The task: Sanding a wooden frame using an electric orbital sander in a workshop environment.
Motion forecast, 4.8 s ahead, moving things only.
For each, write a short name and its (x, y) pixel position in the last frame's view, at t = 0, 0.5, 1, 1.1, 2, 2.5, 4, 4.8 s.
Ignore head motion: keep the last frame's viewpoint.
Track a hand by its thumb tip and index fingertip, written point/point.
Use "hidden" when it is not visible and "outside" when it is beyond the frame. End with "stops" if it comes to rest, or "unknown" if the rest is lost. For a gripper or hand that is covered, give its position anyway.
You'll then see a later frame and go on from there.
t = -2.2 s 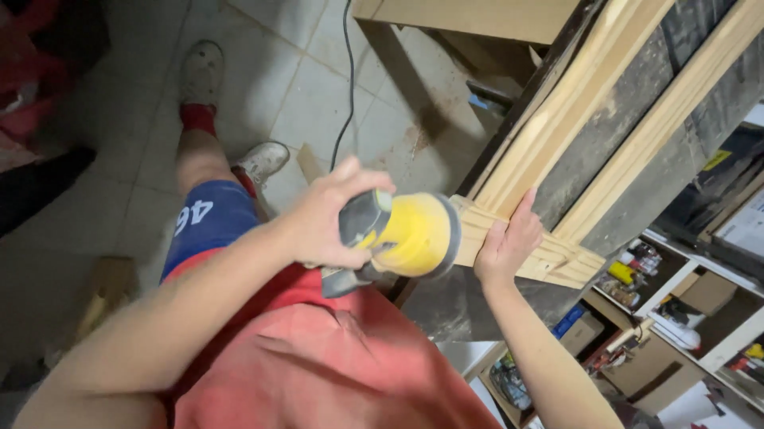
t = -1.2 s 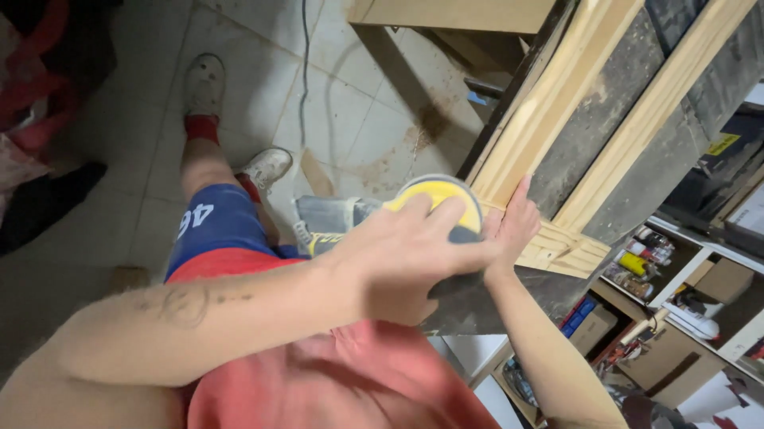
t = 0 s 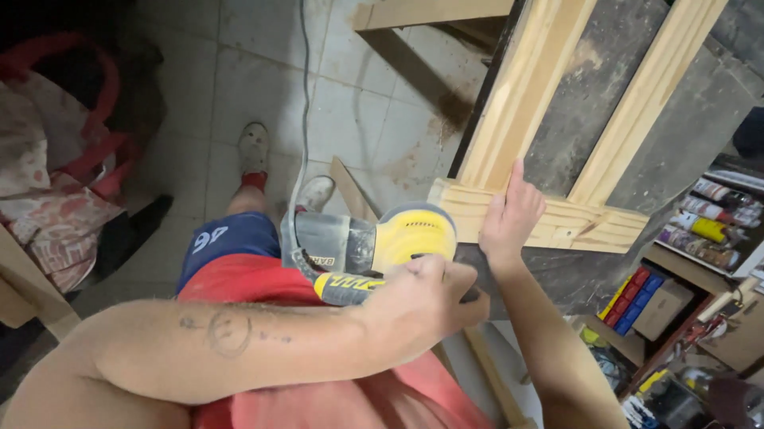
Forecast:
yellow orbital sander: (400, 250) (404, 265) (448, 249) (422, 265) (401, 241) (388, 228) (407, 236) (420, 259)
pine wooden frame: (567, 141) (574, 148) (572, 153) (571, 151) (568, 134) (567, 135) (570, 146) (572, 160)
left hand: (444, 305)/(480, 302) (432, 312)/(480, 298) (441, 271)/(467, 235) (416, 307)/(451, 271) (379, 268)/(400, 211) (367, 236)/(374, 169) (388, 267)/(404, 204) (435, 312)/(485, 275)
right hand: (502, 195)/(519, 165) (500, 191)/(519, 160) (499, 192)/(521, 162) (499, 192)/(521, 162) (505, 199)/(527, 164) (511, 203)/(532, 167) (508, 196)/(530, 162) (499, 184)/(506, 158)

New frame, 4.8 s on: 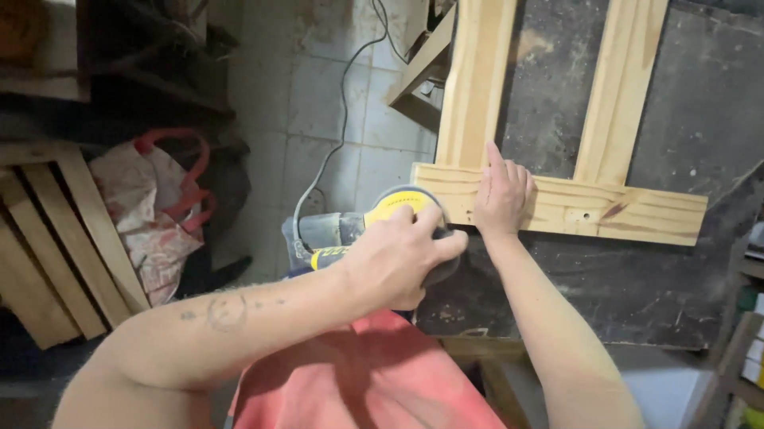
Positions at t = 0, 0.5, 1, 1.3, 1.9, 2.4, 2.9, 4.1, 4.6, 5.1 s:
yellow orbital sander: (388, 222) (393, 224) (387, 224) (405, 185) (372, 205) (375, 205) (374, 192) (373, 204) stops
pine wooden frame: (555, 131) (554, 131) (552, 132) (553, 130) (540, 112) (531, 108) (536, 104) stops
left hand: (412, 277)/(457, 234) (415, 279)/(465, 241) (407, 280)/(443, 238) (395, 224)/(417, 150) (356, 213)/(350, 156) (357, 213)/(354, 162) (357, 198)/(353, 145) (355, 222)/(353, 166) (356, 229)/(356, 174) (356, 220)/(360, 161)

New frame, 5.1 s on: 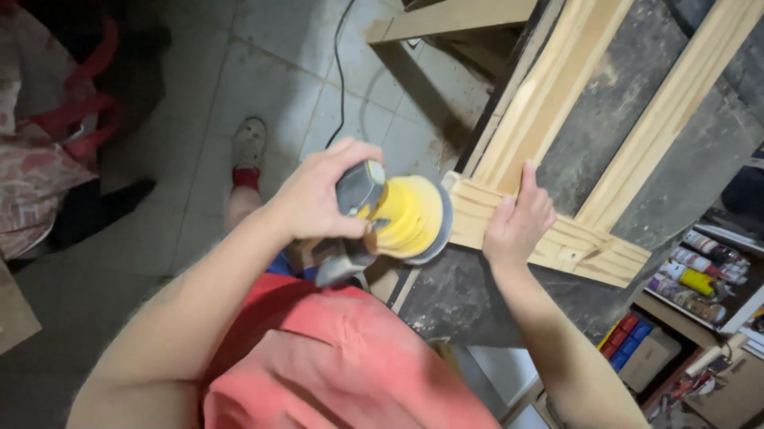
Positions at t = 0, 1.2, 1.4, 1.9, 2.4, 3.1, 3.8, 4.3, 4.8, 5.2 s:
yellow orbital sander: (392, 217) (394, 206) (393, 219) (392, 211) (399, 214) (395, 216) (396, 213) (394, 200) (407, 180) (387, 217)
left hand: (364, 234)/(384, 162) (368, 221)/(376, 153) (367, 231)/(376, 161) (368, 224)/(374, 157) (370, 225)/(381, 157) (370, 224)/(381, 156) (372, 223)/(384, 152) (371, 214)/(381, 147) (382, 194)/(392, 123) (368, 225)/(372, 161)

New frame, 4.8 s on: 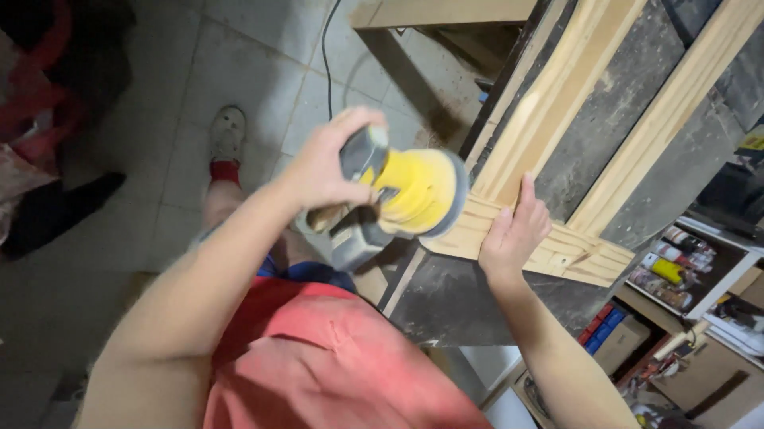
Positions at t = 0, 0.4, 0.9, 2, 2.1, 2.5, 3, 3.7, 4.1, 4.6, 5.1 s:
yellow orbital sander: (401, 191) (380, 228) (377, 205) (369, 229) (383, 233) (409, 245) (396, 210) (384, 239) (382, 235) (362, 235) (365, 198)
pine wooden frame: (585, 157) (584, 158) (580, 165) (579, 147) (573, 157) (574, 159) (573, 158) (577, 148) (576, 153) (573, 140) (568, 136)
left hand: (375, 206)/(387, 130) (360, 236)/(364, 168) (354, 193)/(368, 143) (342, 250)/(368, 168) (352, 269)/(391, 190) (392, 307)/(424, 255) (355, 249)/(404, 172) (421, 307)/(501, 263) (408, 304)/(443, 271) (335, 251)/(362, 177) (340, 183)/(365, 137)
right hand: (510, 212)/(529, 178) (511, 210)/(529, 177) (509, 209)/(529, 176) (494, 205)/(516, 170) (493, 205)/(515, 170) (487, 204)/(511, 171) (488, 203)/(510, 169) (489, 196)/(507, 163) (489, 201)/(509, 168) (501, 205)/(521, 169) (503, 205)/(522, 170)

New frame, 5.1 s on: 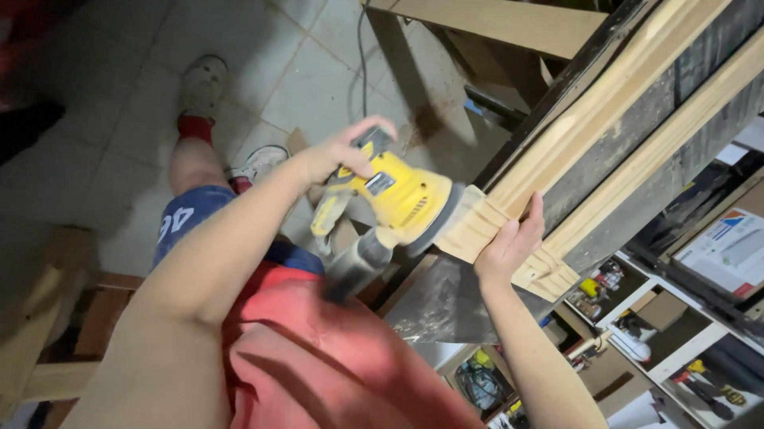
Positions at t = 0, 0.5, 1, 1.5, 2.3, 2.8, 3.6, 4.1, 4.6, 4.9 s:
yellow orbital sander: (390, 194) (380, 213) (373, 223) (349, 222) (329, 224) (325, 217) (332, 196) (329, 232) (324, 221) (323, 212)
pine wooden frame: (587, 173) (591, 177) (584, 189) (578, 204) (559, 212) (558, 219) (557, 221) (557, 222) (558, 214) (565, 215)
left hand: (370, 177)/(398, 133) (359, 198)/(380, 150) (349, 224)/(348, 170) (330, 232)/(319, 181) (305, 239)/(297, 184) (299, 231)/(290, 173) (310, 201)/(309, 145) (307, 237)/(303, 198) (304, 226)/(309, 205) (291, 208)/(308, 193)
right hand: (517, 223)/(538, 194) (518, 224)/(539, 195) (516, 220)/(538, 192) (496, 203)/(525, 178) (484, 192)/(520, 168) (489, 197)/(523, 172) stops

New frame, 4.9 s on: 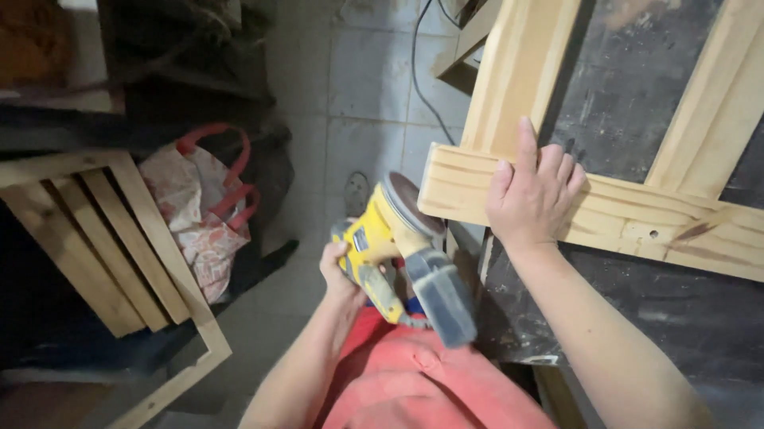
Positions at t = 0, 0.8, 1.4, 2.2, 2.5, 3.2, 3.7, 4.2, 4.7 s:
yellow orbital sander: (377, 238) (372, 223) (371, 212) (400, 99) (412, 99) (422, 99) (415, 82) (396, 98) (371, 112)
pine wooden frame: (615, 133) (601, 121) (620, 107) (617, 100) (616, 99) (619, 94) (618, 97) (614, 93) (615, 85)
left hand: (343, 240)/(364, 228) (349, 242)/(336, 205) (346, 210)/(339, 171) (404, 53)/(422, 55) (434, 50)/(449, 54) (456, 67)/(431, 95) (440, 48)/(438, 55) (404, 55)/(429, 58) (369, 91)/(402, 74)

